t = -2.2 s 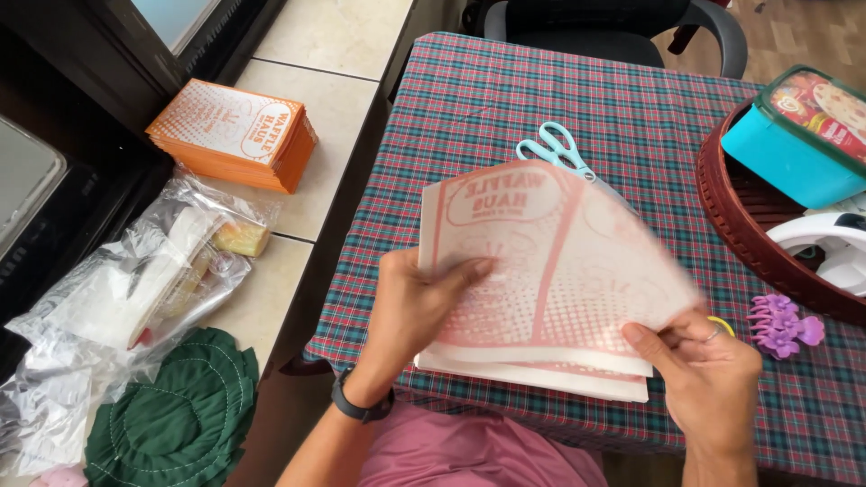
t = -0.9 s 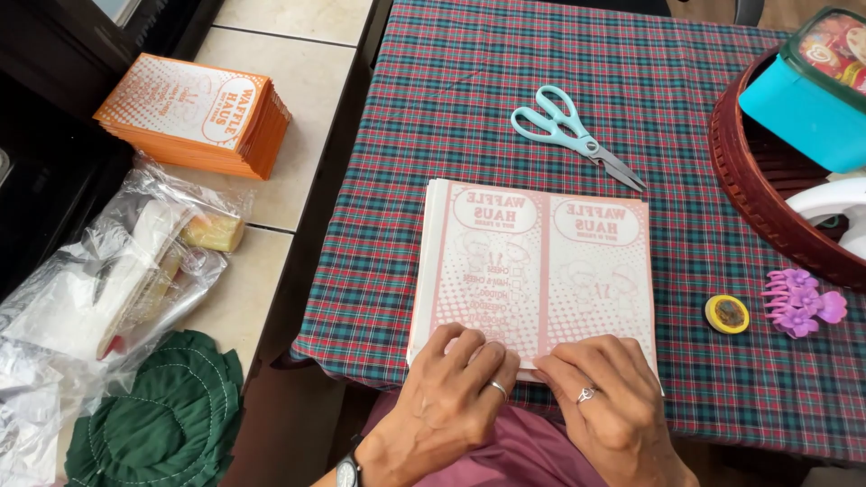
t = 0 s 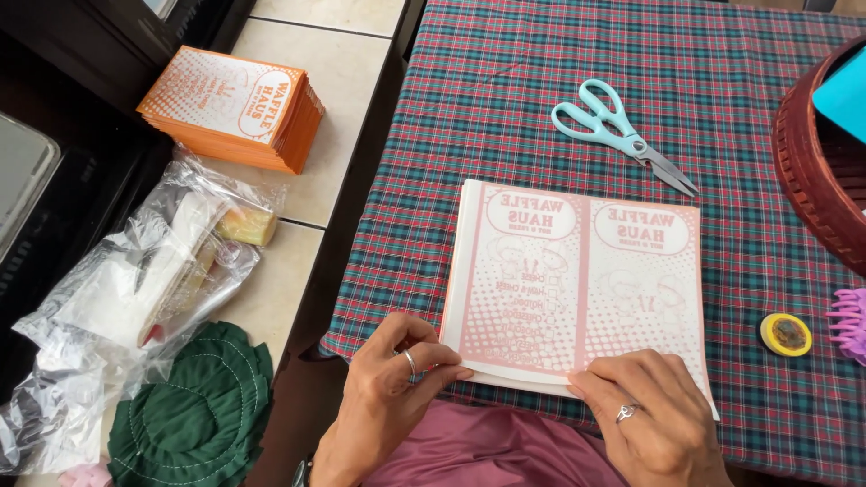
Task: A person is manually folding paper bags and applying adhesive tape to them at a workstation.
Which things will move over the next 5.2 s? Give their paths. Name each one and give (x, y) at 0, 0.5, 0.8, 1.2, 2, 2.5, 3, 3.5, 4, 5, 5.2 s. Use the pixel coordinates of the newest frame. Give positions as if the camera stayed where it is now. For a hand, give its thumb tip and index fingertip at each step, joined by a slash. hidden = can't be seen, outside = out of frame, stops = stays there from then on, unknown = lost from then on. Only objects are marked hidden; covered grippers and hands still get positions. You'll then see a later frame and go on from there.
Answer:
left hand: (466, 365)/(455, 358) (466, 346)/(450, 351) (466, 345)/(447, 352) (467, 340)/(447, 348) (467, 336)/(443, 351) (466, 338)/(445, 351) (464, 338)/(442, 343) (475, 356)/(498, 344) (501, 402)/(525, 360) (510, 379)/(592, 370) (509, 379)/(592, 370)
right hand: (573, 379)/(574, 380) (575, 373)/(580, 370) (575, 373)/(580, 375) (576, 372)/(578, 371) (577, 372)/(578, 367) (578, 371)/(577, 372) (573, 370)/(581, 377) (574, 371)/(584, 381) (574, 373)/(588, 378) (623, 379)/(640, 379) (648, 379)/(660, 377)

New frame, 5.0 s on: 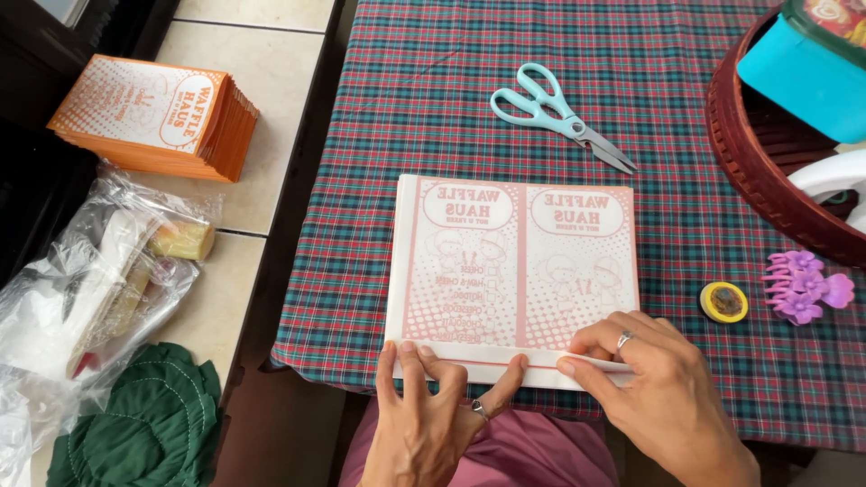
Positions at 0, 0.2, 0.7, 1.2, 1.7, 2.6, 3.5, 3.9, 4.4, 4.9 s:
printed Waffle Haus paper bag sheet: (521, 273) (523, 272) (521, 273) (520, 274) (521, 275) (512, 279) (519, 275) (504, 281) (515, 273) (513, 272)
small round yellow cap: (724, 302) (724, 302) (724, 302) (722, 308) (643, 374) (705, 368) (495, 364) (466, 357) (371, 333) (335, 312)
left hand: (452, 374)/(525, 358) (451, 374)/(525, 358) (445, 375)/(523, 356) (447, 376)/(523, 357) (450, 382)/(520, 360) (459, 393)/(516, 360) (482, 443)/(479, 354) (488, 413)/(465, 363) (386, 353)/(360, 338) (351, 324)/(328, 304)
right hand: (563, 363)/(579, 361) (585, 360)/(597, 358) (655, 355)/(659, 338) (697, 326)/(718, 313) (631, 396)/(627, 362) (668, 379)/(688, 351) (484, 389)/(497, 336) (508, 391)/(511, 365) (517, 374)/(519, 365) (516, 374)/(516, 365)

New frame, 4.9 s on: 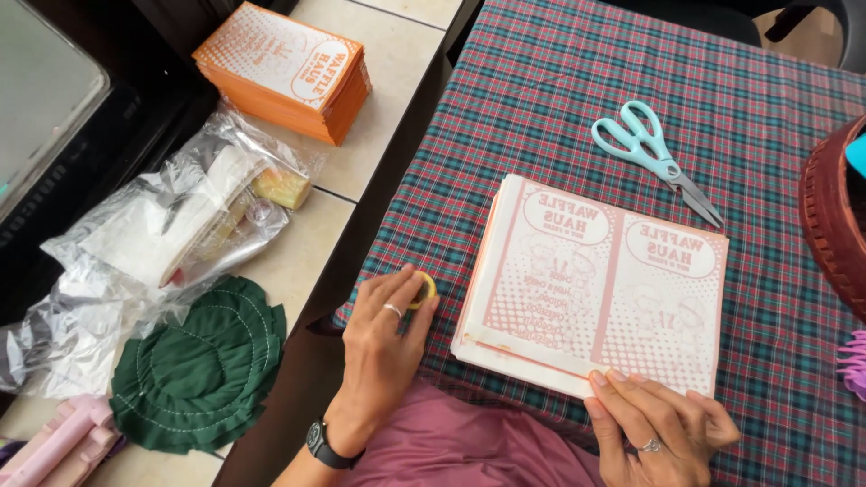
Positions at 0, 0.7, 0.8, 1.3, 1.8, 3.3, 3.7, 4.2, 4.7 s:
printed Waffle Haus paper bag sheet: (608, 291) (609, 295) (611, 298) (611, 309) (604, 279) (609, 280) stops
left hand: (437, 304)/(425, 279) (491, 344)/(467, 370) (497, 344)/(472, 368) (521, 390)/(555, 355) (605, 381)/(579, 392) (653, 392)/(630, 382) (650, 390)/(629, 383) (647, 390)/(642, 361) (641, 403)/(632, 359)
right hand: (592, 389)/(594, 380) (583, 405)/(594, 377) (587, 402)/(597, 375) (605, 398)/(596, 388) (690, 396)/(684, 386) (694, 410)/(693, 410) (690, 410)/(694, 409) (687, 409)/(706, 411) (676, 437)/(671, 427)

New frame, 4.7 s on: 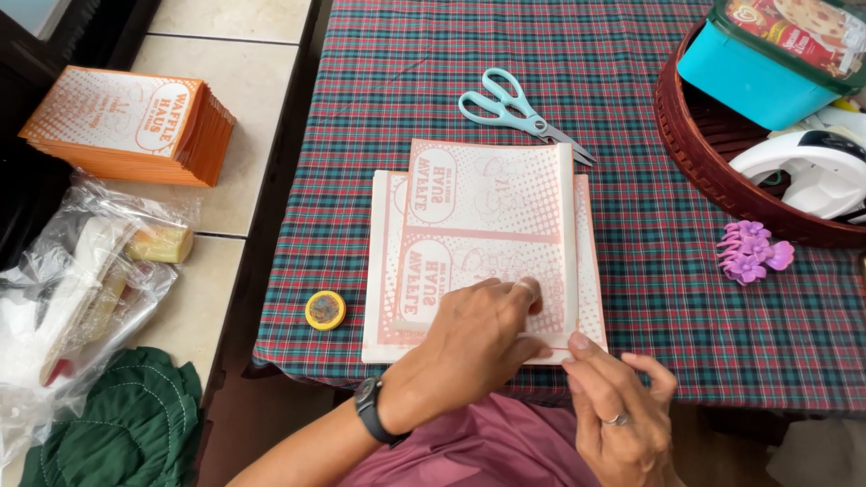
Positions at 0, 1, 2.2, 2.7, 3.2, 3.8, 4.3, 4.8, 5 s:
left hand: (545, 348)/(526, 311) (423, 331)/(399, 338) (417, 329)/(403, 334) (418, 353)/(432, 339) (429, 387)/(453, 346) (367, 329)/(369, 296) (372, 343)/(365, 315) (420, 344)/(423, 324) (486, 358)/(497, 331)
right hand: (571, 371)/(564, 363) (518, 374)/(519, 348) (555, 368)/(520, 345) (552, 375)/(521, 343) (543, 377)/(508, 348) (556, 374)/(506, 347) (548, 381)/(510, 352) (594, 375)/(563, 343) (601, 386)/(571, 341)

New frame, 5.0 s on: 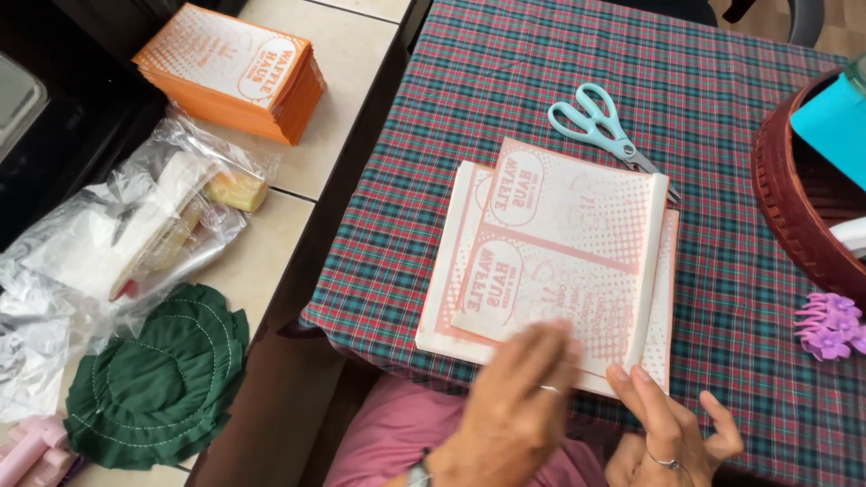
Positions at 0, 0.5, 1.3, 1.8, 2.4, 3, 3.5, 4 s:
printed Waffle Haus paper bag sheet: (566, 257) (565, 257) (569, 256) (569, 254) (550, 275) (527, 397) (568, 454) (569, 462)
small round yellow cap: hidden hidden (587, 362) (692, 399) (737, 378) stops
left hand: (553, 370)/(568, 344) (582, 380)/(583, 355) (562, 391)/(551, 347) (557, 380)/(552, 348) (604, 418)/(610, 400) (579, 459)/(566, 469) (609, 458)/(626, 443) (595, 443)/(608, 423)
right hand: (656, 424)/(637, 372) (653, 430)/(632, 372) (567, 400)/(584, 371) (664, 395)/(683, 387) (716, 377)/(721, 359) (645, 415)/(621, 411) (618, 459)/(627, 432) (609, 472)/(609, 444)

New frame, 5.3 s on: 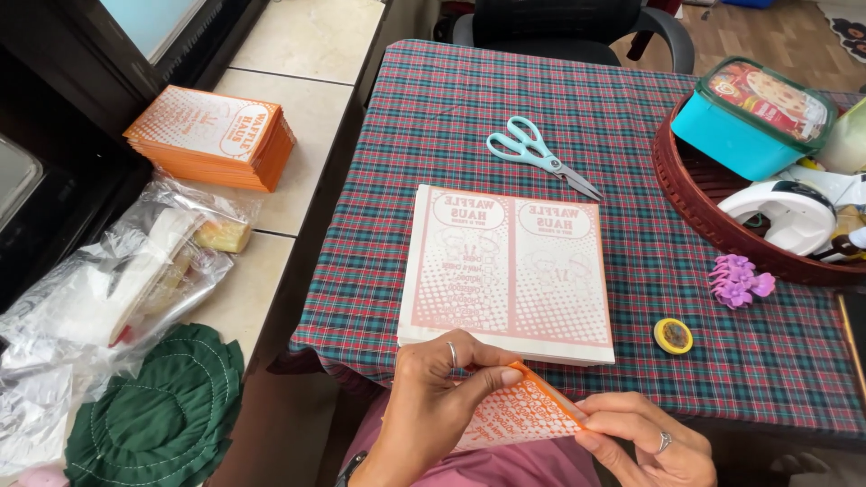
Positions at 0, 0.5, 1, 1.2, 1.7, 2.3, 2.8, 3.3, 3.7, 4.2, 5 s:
printed Waffle Haus paper bag sheet: (514, 417) (509, 416) (502, 254) (494, 257) (493, 255) (496, 254) (495, 254) (495, 251) (497, 251) (497, 258) (499, 258)
small round yellow cap: (673, 335) (673, 335) (673, 335) (673, 335) (673, 335) (671, 337) (519, 314) (527, 317) (540, 277) (540, 241) (585, 314)
left hand: (517, 373)/(514, 364) (516, 359)/(512, 361) (462, 316)/(471, 311) (460, 329)/(469, 322) (467, 330)/(468, 322) (466, 310)/(463, 329) (475, 316)/(471, 320) (476, 313)/(470, 319) (476, 333)/(509, 321) (479, 332)/(513, 324) (472, 335)/(510, 324)
right hand: (576, 433)/(577, 424) (577, 410)/(600, 381) (552, 329)/(543, 320) (540, 331)/(532, 320) (537, 330)/(528, 319) (663, 357)/(674, 339) (520, 324)/(519, 298) (521, 330)/(522, 305) (526, 293)/(532, 267) (527, 251)/(530, 227) (576, 322)/(577, 304)

